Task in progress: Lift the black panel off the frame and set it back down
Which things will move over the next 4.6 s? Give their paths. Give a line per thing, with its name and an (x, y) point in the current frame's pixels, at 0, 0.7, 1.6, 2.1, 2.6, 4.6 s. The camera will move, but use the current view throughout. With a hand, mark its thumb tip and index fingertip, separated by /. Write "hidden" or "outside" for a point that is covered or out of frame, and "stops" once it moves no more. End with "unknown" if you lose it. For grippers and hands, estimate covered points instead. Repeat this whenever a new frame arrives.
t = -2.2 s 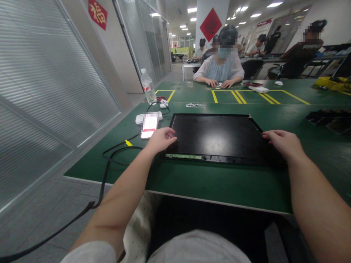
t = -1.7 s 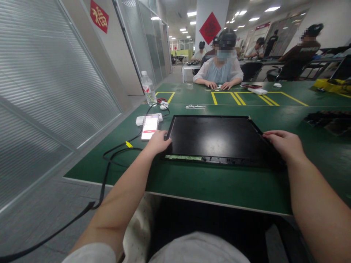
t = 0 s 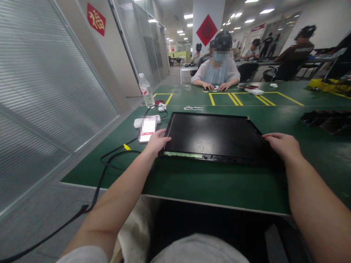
black flat panel: (215, 134) (215, 134) (211, 136) (210, 136) (213, 136) (218, 124)
left hand: (172, 139)/(169, 130) (171, 132)/(167, 127) (173, 139)/(171, 130) (173, 139)/(173, 133) (176, 141)/(173, 133) (167, 129)/(166, 118)
right hand: (266, 140)/(262, 139) (266, 139)/(262, 139) (263, 139)/(260, 139) (263, 138)/(260, 139) (263, 138)/(260, 139) (273, 130)/(263, 128)

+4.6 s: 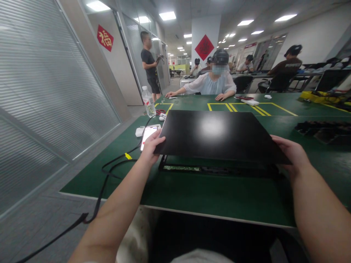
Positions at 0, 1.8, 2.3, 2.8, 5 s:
black flat panel: (216, 134) hidden hidden (282, 134) (213, 137)
left hand: (168, 139)/(167, 127) (174, 153)/(175, 146) (175, 155)/(175, 149) (176, 155)/(175, 149) (163, 138)/(164, 130)

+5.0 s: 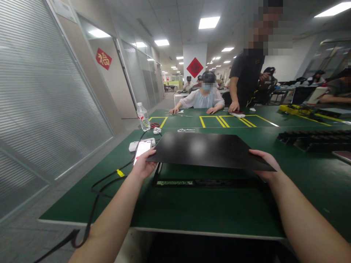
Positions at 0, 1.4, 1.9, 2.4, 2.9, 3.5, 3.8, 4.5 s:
black flat panel: (205, 149) (201, 152) (201, 153) (202, 154) stops
left hand: (157, 152)/(159, 145) (162, 155)/(163, 146) (163, 156)/(164, 147) (164, 159)/(165, 150) (167, 161)/(167, 153) stops
right hand: (247, 152)/(243, 150) (248, 154)/(246, 150) (252, 150)/(247, 150) (254, 149)/(248, 150) (250, 150)/(247, 152) (248, 152)/(246, 155) stops

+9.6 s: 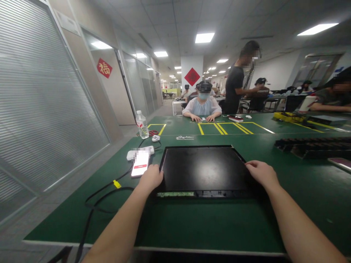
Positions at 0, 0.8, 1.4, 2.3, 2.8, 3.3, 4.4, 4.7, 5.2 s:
black flat panel: (202, 167) (202, 164) (202, 163) (202, 162) (202, 162) (202, 161) (204, 156) (206, 154) (212, 152)
left hand: (161, 171)/(159, 171) (159, 165)/(161, 163) (161, 160)/(162, 158) (168, 160)/(164, 157) (169, 160)/(166, 156) (166, 157)/(166, 153) (169, 160)/(167, 149) (166, 159)/(164, 147) (158, 151)/(163, 148)
right hand: (247, 166)/(245, 167) (248, 164)/(247, 166) (249, 164)/(246, 166) (248, 164)/(246, 166) (248, 164)/(247, 166) (248, 165)/(246, 166) (249, 162)/(249, 162) (247, 160)/(247, 161) (259, 157)/(248, 158)

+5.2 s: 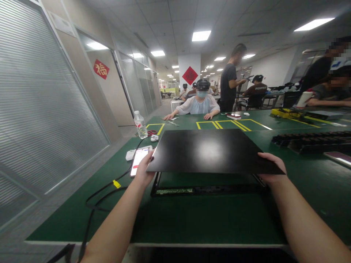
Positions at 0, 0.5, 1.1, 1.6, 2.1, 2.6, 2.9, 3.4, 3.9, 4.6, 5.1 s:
black flat panel: (210, 150) (263, 141) (267, 148) (257, 144) (248, 140) (204, 151) (195, 154) (199, 159) (200, 161) (202, 163) (203, 163)
left hand: (156, 151)/(161, 148) (174, 174)/(171, 165) (172, 173)/(169, 164) (173, 170)/(170, 164) (166, 159)/(165, 156) (154, 155)/(158, 149) (151, 156)/(155, 147) (162, 165)/(165, 157) (164, 167)/(166, 159) (167, 170)/(168, 162) (164, 172)/(170, 164)
right hand: (256, 153)/(245, 155) (271, 151)/(284, 157) (269, 158)/(282, 159) unknown

